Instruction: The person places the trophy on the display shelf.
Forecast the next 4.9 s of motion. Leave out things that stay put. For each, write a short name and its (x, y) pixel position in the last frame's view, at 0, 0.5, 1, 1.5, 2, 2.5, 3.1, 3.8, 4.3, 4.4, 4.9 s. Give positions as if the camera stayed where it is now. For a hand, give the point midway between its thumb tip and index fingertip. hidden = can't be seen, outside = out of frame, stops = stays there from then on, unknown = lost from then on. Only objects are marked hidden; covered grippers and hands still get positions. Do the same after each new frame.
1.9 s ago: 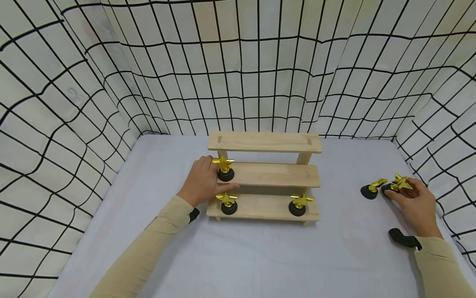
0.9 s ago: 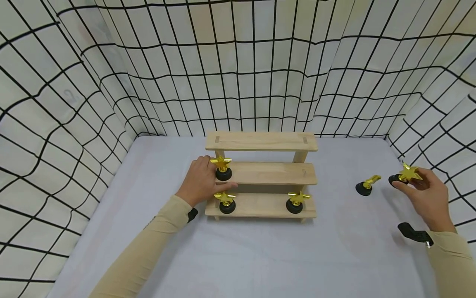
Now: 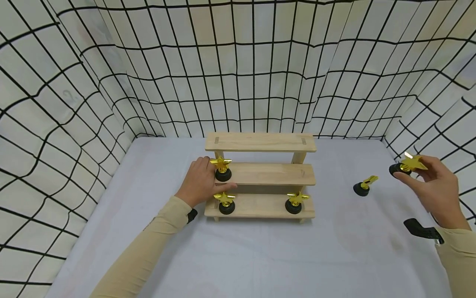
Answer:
gold star trophy with black base: (405, 166) (394, 163) (375, 162) (358, 161) (343, 160) (328, 160) (313, 163) (297, 169) stops
right hand: (391, 164) (378, 164) (361, 165) (345, 164) (331, 163) (316, 162) (301, 166) (285, 171) stops

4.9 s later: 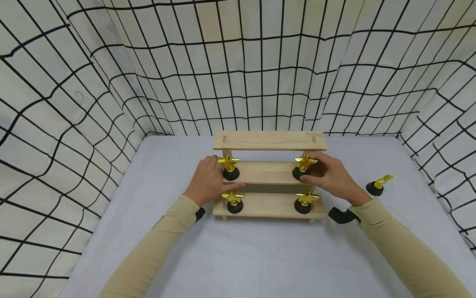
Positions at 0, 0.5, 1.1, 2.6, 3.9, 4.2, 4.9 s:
right hand: (291, 170) (293, 170) (324, 164) (379, 175) (366, 183) stops

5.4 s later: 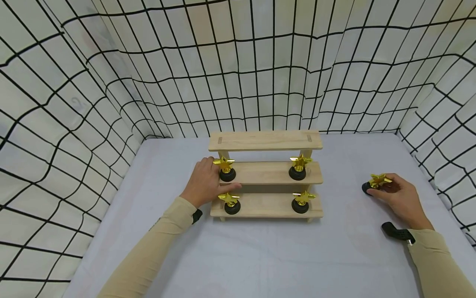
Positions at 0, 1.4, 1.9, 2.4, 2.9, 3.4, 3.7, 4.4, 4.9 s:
gold star trophy with black base: (375, 183) (378, 181) (378, 177) (372, 170) (362, 161) (352, 153) (344, 144) (323, 129) (306, 121)
right hand: (362, 186) (364, 183) (364, 179) (358, 172) (348, 165) (339, 157) (332, 148) (313, 134) (295, 126)

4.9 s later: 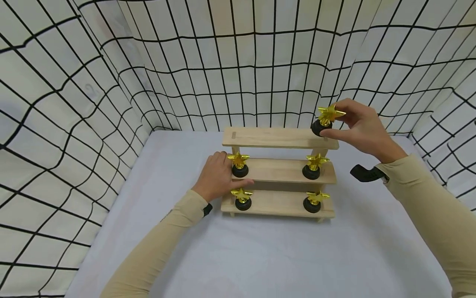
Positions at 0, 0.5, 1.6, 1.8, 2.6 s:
gold star trophy with black base: (326, 120) (312, 121) (292, 125) (290, 124) (285, 130)
right hand: (314, 125) (299, 125) (280, 127) (279, 128) (274, 133)

